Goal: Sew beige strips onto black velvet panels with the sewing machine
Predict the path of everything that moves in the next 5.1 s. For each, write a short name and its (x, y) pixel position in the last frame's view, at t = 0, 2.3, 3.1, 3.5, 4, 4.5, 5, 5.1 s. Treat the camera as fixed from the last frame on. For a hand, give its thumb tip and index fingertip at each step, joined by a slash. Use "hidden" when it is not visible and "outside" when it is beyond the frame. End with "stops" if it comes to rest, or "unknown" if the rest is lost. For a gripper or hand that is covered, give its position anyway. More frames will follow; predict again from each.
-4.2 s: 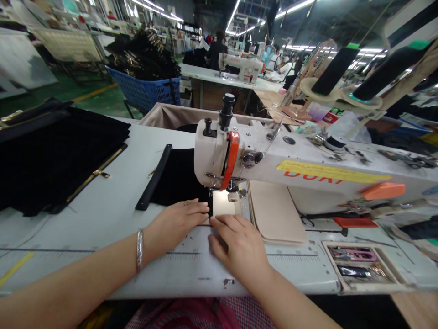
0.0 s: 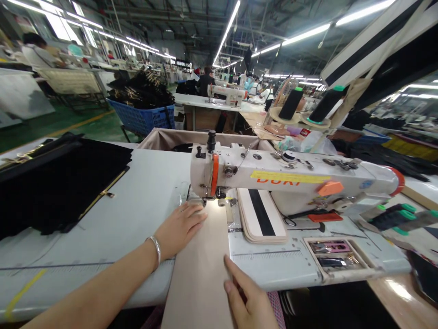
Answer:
beige strip: (203, 270) (203, 271) (219, 267) (219, 267) (219, 269) (219, 258) (221, 263) (221, 263)
black velvet zipper panel: (67, 183) hidden (168, 268) (169, 266) stops
right hand: (227, 283)/(226, 260) (206, 227)/(204, 212) (205, 227)/(205, 208) (205, 228)/(204, 211) (205, 227)/(204, 210) outside/(205, 289) outside/(204, 305) outside/(203, 305)

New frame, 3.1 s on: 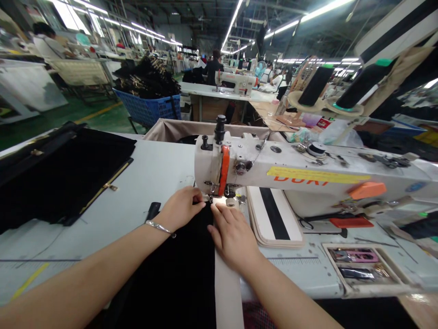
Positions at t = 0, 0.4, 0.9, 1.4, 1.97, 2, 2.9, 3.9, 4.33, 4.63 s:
beige strip: (227, 274) (227, 274) (227, 275) (226, 262) (227, 269) (227, 269) (224, 227) (224, 207) (221, 202) (220, 201)
black velvet zipper panel: (171, 270) (171, 269) (171, 269) (171, 264) (171, 268) (171, 269) (176, 224) (181, 190) (183, 181) (183, 177)
left hand: (204, 202)/(202, 202) (204, 216)/(210, 211) (204, 220)/(211, 212) outside/(203, 327) (197, 283)/(217, 260) (198, 282)/(217, 259) (189, 279)/(209, 276) (198, 231)/(211, 229) (200, 215)/(210, 217) (201, 207)/(211, 209)
right hand: (211, 227)/(211, 205) (210, 228)/(210, 209) (211, 226)/(210, 208) outside/(210, 299) outside/(208, 317) outside/(208, 317) (217, 288)/(208, 269) (217, 242)/(211, 225) (216, 230)/(212, 214) (215, 226)/(212, 209)

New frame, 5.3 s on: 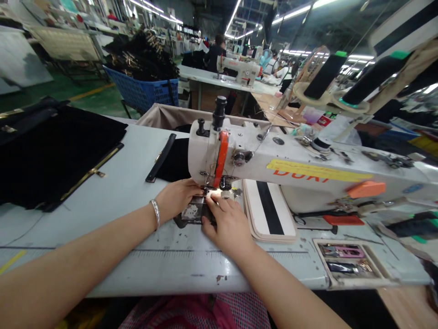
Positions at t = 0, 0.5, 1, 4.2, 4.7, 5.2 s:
beige strip: (269, 208) (269, 208) (269, 207) (198, 268) stops
black velvet zipper panel: (58, 154) (58, 154) (58, 154) (58, 154) (73, 176) (89, 201)
right hand: (205, 219)/(207, 199) (221, 228)/(218, 212) (258, 235)/(260, 213) (217, 247)/(212, 232) (207, 227)/(201, 210) (207, 226)/(201, 209)

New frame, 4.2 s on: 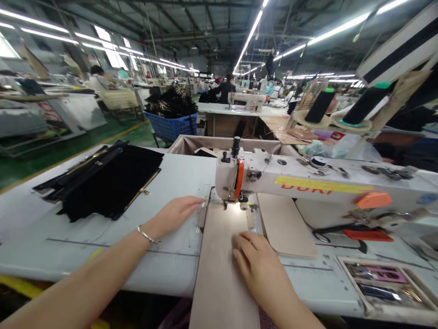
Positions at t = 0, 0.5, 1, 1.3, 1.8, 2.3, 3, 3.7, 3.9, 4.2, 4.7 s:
beige strip: (224, 270) (224, 270) (225, 271) (227, 270) (227, 271) (241, 267) (242, 267) (244, 274) (243, 255) (244, 263) (244, 261)
black velvet zipper panel: (113, 180) (124, 195) (137, 213) (146, 226) (152, 256) (189, 261) (196, 258) (196, 262) (197, 258) (195, 259) (198, 256)
right hand: (239, 253)/(234, 240) (230, 236)/(223, 221) (229, 235)/(224, 219) (228, 229)/(224, 213) (229, 229)/(225, 214) (229, 228)/(226, 212) (224, 230)/(226, 211) (226, 244)/(226, 225) (228, 303)/(228, 270) outside/(227, 301) (238, 315)/(226, 308)

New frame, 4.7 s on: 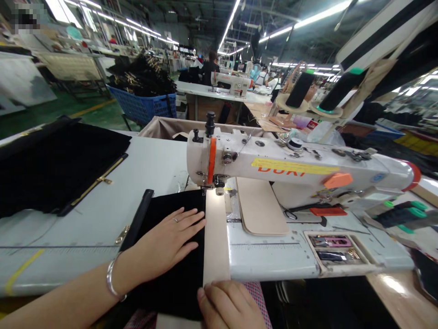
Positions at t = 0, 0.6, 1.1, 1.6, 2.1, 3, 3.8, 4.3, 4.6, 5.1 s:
beige strip: (217, 247) (215, 222) (214, 207) (214, 198) (212, 193) (211, 193) hidden hidden hidden hidden
black velvet zipper panel: (166, 247) (165, 222) (172, 198) (174, 182) (175, 170) (172, 166) hidden hidden hidden hidden
beige strip: (261, 207) (261, 207) (261, 207) (261, 207) (261, 207) (261, 207) (258, 204) (222, 266) (210, 267) (204, 258)
left hand: (197, 244)/(210, 223) (183, 267)/(202, 252) (184, 245)/(201, 244) (189, 221)/(202, 219) (195, 200)/(202, 202) (195, 197)/(202, 195) (187, 194)/(194, 186) (198, 226)/(207, 220) (206, 228)/(213, 219) (200, 218)/(208, 208)
right hand: (209, 298)/(198, 293) (197, 279)/(197, 257) (207, 250)/(199, 237) (205, 228)/(201, 216) (205, 213)/(203, 200) (206, 210)/(205, 201) (261, 222)/(252, 206) unknown

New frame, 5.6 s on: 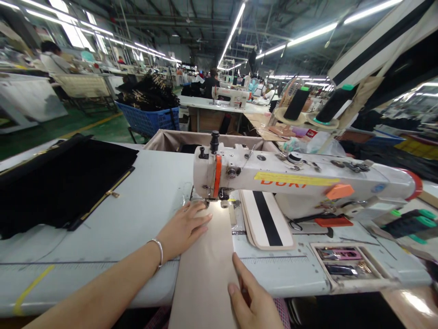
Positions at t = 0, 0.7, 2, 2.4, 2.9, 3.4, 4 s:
beige strip: (207, 270) (206, 263) (221, 276) (221, 276) (223, 274) (224, 274) (224, 278)
black velvet zipper panel: (70, 182) (59, 178) (166, 270) (167, 269) (174, 268) stops
left hand: (207, 228)/(214, 218) (76, 183)/(79, 181) (200, 209)/(205, 203) (199, 209)/(204, 204) (203, 209)/(202, 210) (204, 209)/(205, 210) (202, 225)/(209, 215)
right hand: (234, 286)/(234, 258) (211, 238)/(202, 223) (210, 230)/(207, 216) (210, 231)/(207, 216) (212, 228)/(208, 212) (209, 230)/(208, 212) (209, 231)/(209, 215)

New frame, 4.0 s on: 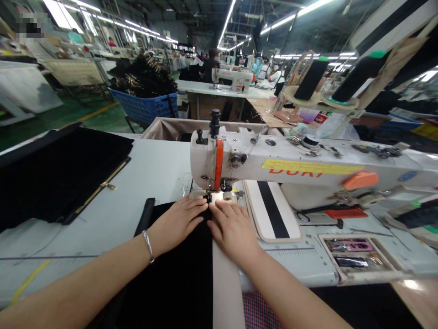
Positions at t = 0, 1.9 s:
beige strip: (227, 271) (224, 257)
left hand: (202, 218)/(210, 206) (200, 270)/(218, 248)
right hand: (210, 223)/(209, 206) (217, 312)/(207, 316)

